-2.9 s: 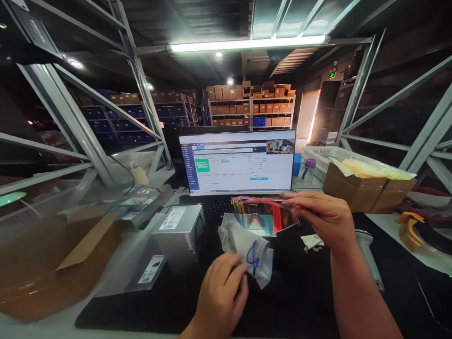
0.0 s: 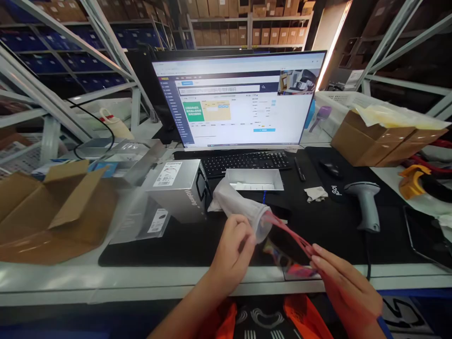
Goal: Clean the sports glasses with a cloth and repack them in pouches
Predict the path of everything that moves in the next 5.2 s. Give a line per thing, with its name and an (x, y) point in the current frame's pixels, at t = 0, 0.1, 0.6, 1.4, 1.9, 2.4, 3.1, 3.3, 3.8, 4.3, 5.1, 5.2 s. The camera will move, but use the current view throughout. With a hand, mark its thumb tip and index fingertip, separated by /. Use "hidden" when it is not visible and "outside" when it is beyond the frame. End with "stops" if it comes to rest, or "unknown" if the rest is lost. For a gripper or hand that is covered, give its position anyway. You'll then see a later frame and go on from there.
red sports glasses: (288, 250) (283, 253) (275, 246) (275, 255) (264, 247) (253, 239) (241, 238) (239, 234) (225, 232) hidden hidden hidden
grey drawstring pouch: (240, 207) (240, 206) (241, 219) (239, 205) (235, 207) (233, 209) (222, 225) (220, 228) (211, 231) (207, 239) (207, 237) (211, 238)
left hand: (251, 236)/(254, 244) (250, 237)/(253, 246) (242, 220)/(243, 230) (276, 232)/(281, 239) unknown
right hand: (321, 270)/(314, 259) (317, 271)/(306, 260) (312, 268)/(297, 257) (304, 264)/(289, 253) unknown

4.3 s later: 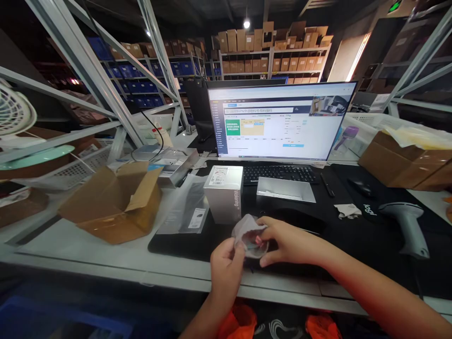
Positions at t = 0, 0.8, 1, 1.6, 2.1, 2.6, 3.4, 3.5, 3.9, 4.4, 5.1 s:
grey drawstring pouch: (249, 235) (259, 228) (261, 231) (283, 253) (303, 262) (287, 256) (328, 264) (336, 265) (282, 228) (282, 230) (282, 234)
black zippered glasses case: (295, 222) (295, 222) (295, 222) (295, 222) (295, 222) (295, 222) (300, 238) (288, 236) (292, 245) (288, 247) (278, 242)
left hand: (239, 238)/(241, 256) (246, 218)/(236, 227) (246, 222)/(238, 232) (268, 276)/(237, 274) (282, 272)/(270, 282) (315, 289)/(304, 296) (292, 255)/(301, 256) (292, 257)/(297, 261) (282, 248)/(290, 242) (277, 253)/(276, 232) (253, 241)/(257, 227)
right hand: (260, 262)/(256, 246) (282, 240)/(276, 247) (281, 243)/(280, 249) (326, 263)/(307, 244) (386, 253)/(380, 253) (300, 292)/(283, 254) unknown

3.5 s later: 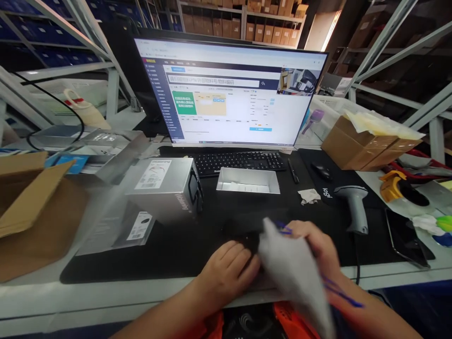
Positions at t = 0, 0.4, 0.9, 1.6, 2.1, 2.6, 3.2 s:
grey drawstring pouch: (293, 273) (244, 227) (244, 231) (242, 237) hidden hidden hidden
black zippered glasses case: (249, 239) (248, 253) (245, 249) (236, 244) (237, 240) (261, 268) (276, 248)
left hand: (250, 266)/(256, 268) (240, 256)/(249, 247) (239, 254)/(236, 234) (214, 243)/(219, 227) (206, 236)/(198, 255) (264, 245)/(256, 241) (248, 262)/(254, 222)
right hand: (283, 250)/(286, 246) (262, 218)/(254, 216) (249, 232)/(244, 218) (261, 251)/(239, 209) (259, 251)/(239, 217) (242, 251)/(230, 234) (309, 228)/(294, 226)

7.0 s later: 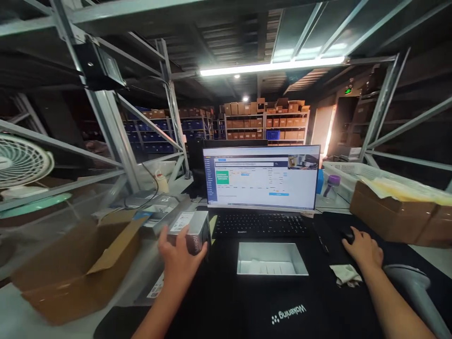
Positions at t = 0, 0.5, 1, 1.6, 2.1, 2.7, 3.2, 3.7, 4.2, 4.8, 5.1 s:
left hand: (201, 239)/(186, 226) (232, 236)/(240, 229) (240, 224)/(237, 219) (239, 229)/(236, 224) (242, 234)/(232, 225) (241, 233)/(234, 226) (242, 230)/(233, 225) (242, 229)/(233, 223) (240, 229)/(233, 223) (221, 233)/(227, 228) (226, 231)/(231, 228)

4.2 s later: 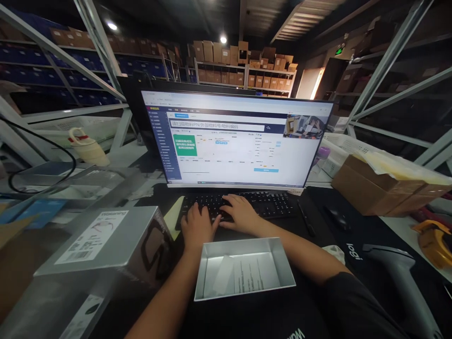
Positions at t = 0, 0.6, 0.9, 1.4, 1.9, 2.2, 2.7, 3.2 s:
left hand: (215, 215)/(206, 208) (188, 224)/(196, 216) (195, 220)/(202, 215) (209, 216)/(210, 210) (214, 208)/(211, 206) (208, 204)/(209, 203) (221, 211)/(227, 212) unknown
right hand: (221, 225)/(221, 209) (227, 215)/(225, 204) (238, 206)/(229, 198) (230, 214)/(226, 197) (288, 199)/(291, 196) (333, 215)/(340, 205) (330, 215)/(331, 207) (329, 213)/(330, 206)

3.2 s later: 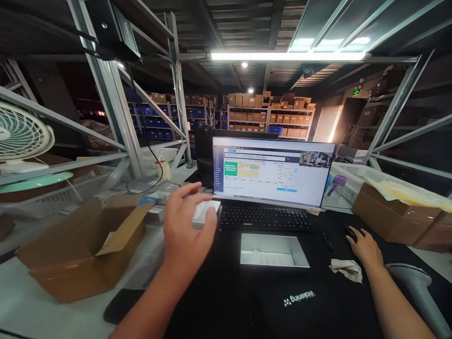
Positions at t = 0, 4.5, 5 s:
left hand: (211, 209)/(211, 200) (228, 244)/(197, 226) unknown

